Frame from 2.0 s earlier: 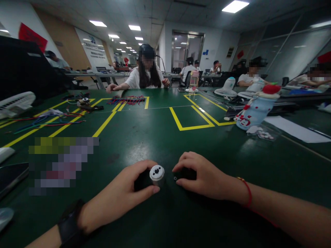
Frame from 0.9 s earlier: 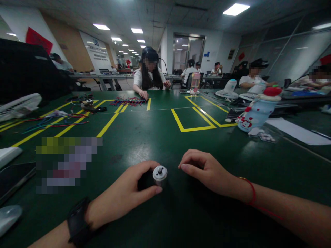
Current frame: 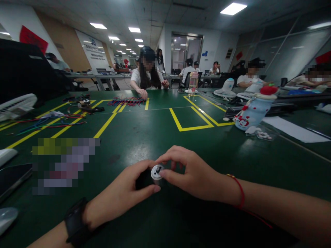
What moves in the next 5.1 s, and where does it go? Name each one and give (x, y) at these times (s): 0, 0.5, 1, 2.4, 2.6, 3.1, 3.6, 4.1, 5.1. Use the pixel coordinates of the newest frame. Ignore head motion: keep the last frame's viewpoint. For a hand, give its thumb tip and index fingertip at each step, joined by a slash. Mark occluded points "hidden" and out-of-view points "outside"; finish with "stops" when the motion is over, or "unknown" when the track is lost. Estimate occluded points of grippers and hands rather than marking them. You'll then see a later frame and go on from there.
small metal gear: (158, 170) (162, 153) (173, 180) (175, 179) (173, 178) (151, 173) (153, 170) (158, 171) (158, 171)
right hand: (164, 173)/(157, 166) (169, 157)/(164, 157) (177, 181)/(173, 180) (178, 186)/(174, 178) (177, 181)/(173, 177) (154, 178)/(152, 173) (157, 172)/(156, 169) (167, 172)/(154, 165) (187, 152)/(187, 158)

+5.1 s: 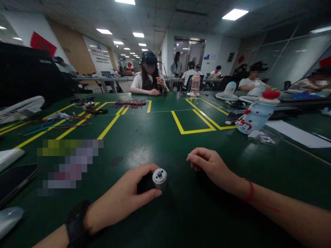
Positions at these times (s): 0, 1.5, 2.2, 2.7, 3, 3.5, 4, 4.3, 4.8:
small metal gear: (159, 174) (175, 181) (177, 181) (177, 181) (177, 181) (160, 170) (159, 174) stops
right hand: (189, 156)/(188, 161) (179, 186)/(175, 182) (185, 159)/(183, 160) (191, 146)/(188, 155) (183, 179)/(177, 174) (166, 173)/(163, 170) (176, 172)/(176, 172) (187, 156)/(187, 165) (184, 156)/(184, 166)

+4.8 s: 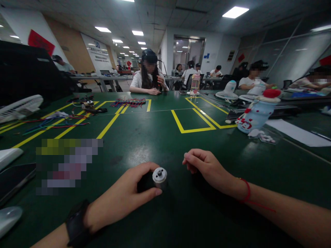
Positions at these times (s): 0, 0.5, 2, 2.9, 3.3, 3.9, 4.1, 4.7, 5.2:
small metal gear: (159, 173) (159, 173) (159, 173) (164, 170) (159, 172) (159, 173) (159, 173) (159, 173) (173, 172)
right hand: (184, 154)/(184, 165) (168, 168)/(164, 160) (187, 150)/(186, 159) (166, 173)/(164, 170) (164, 173)/(160, 167) (187, 155)/(185, 165) (187, 155)/(185, 165) (167, 170)/(158, 168) (176, 174)/(173, 174)

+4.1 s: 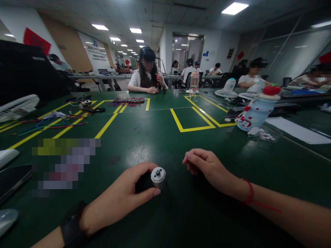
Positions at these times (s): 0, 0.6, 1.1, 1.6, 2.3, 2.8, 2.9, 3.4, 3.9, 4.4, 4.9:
small metal gear: (158, 173) (158, 173) (172, 171) (175, 181) (175, 181) (175, 181) (175, 181) (157, 170) stops
right hand: (186, 154)/(184, 165) (166, 170)/(157, 168) (175, 174)/(172, 173) (179, 176)/(175, 174) (183, 166)/(179, 168) (192, 171)/(183, 175) (188, 175)/(179, 176) (161, 172)/(157, 170) (185, 160)/(183, 164) (188, 156)/(186, 163) (184, 162)/(184, 168)

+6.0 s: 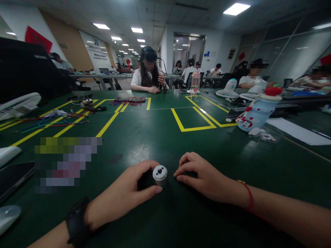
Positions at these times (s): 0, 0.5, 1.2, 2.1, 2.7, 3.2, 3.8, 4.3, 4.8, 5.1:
small metal gear: (175, 177) (177, 179) (177, 179) (158, 171) (159, 172) (159, 172) (159, 172) (174, 175) (176, 179) (176, 179)
right hand: (180, 178)/(175, 178) (180, 181)/(173, 175) (184, 166)/(180, 168) (163, 172)/(157, 171) (186, 155)/(186, 164) (187, 151)/(184, 162) (165, 172)/(158, 169) (177, 177)/(173, 174) (179, 180)/(173, 172) (192, 144)/(189, 149)

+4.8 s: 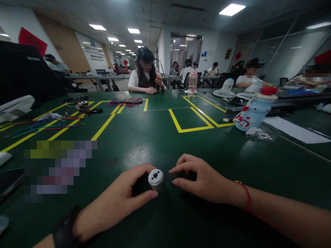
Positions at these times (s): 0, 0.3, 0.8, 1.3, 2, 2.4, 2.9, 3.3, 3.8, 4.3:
small metal gear: (173, 182) (173, 182) (173, 182) (171, 180) (156, 175) (156, 175) (156, 175) (157, 174) (172, 171) (172, 183)
left hand: (156, 190)/(160, 175) (156, 190)/(160, 174) (156, 190)/(160, 174) (156, 191)/(160, 177) (156, 191)/(161, 174) (156, 191)/(161, 174) (134, 192)/(157, 174) (141, 188)/(155, 177) (154, 195)/(158, 178) (160, 190)/(161, 178)
right hand: (177, 183)/(170, 175) (189, 145)/(186, 151) (183, 180)/(175, 178) (174, 183)/(171, 180) (177, 168)/(177, 171) (184, 155)/(184, 162) (181, 160)/(181, 166) (160, 179)/(155, 171) (175, 174)/(172, 173) (176, 188)/(170, 183)

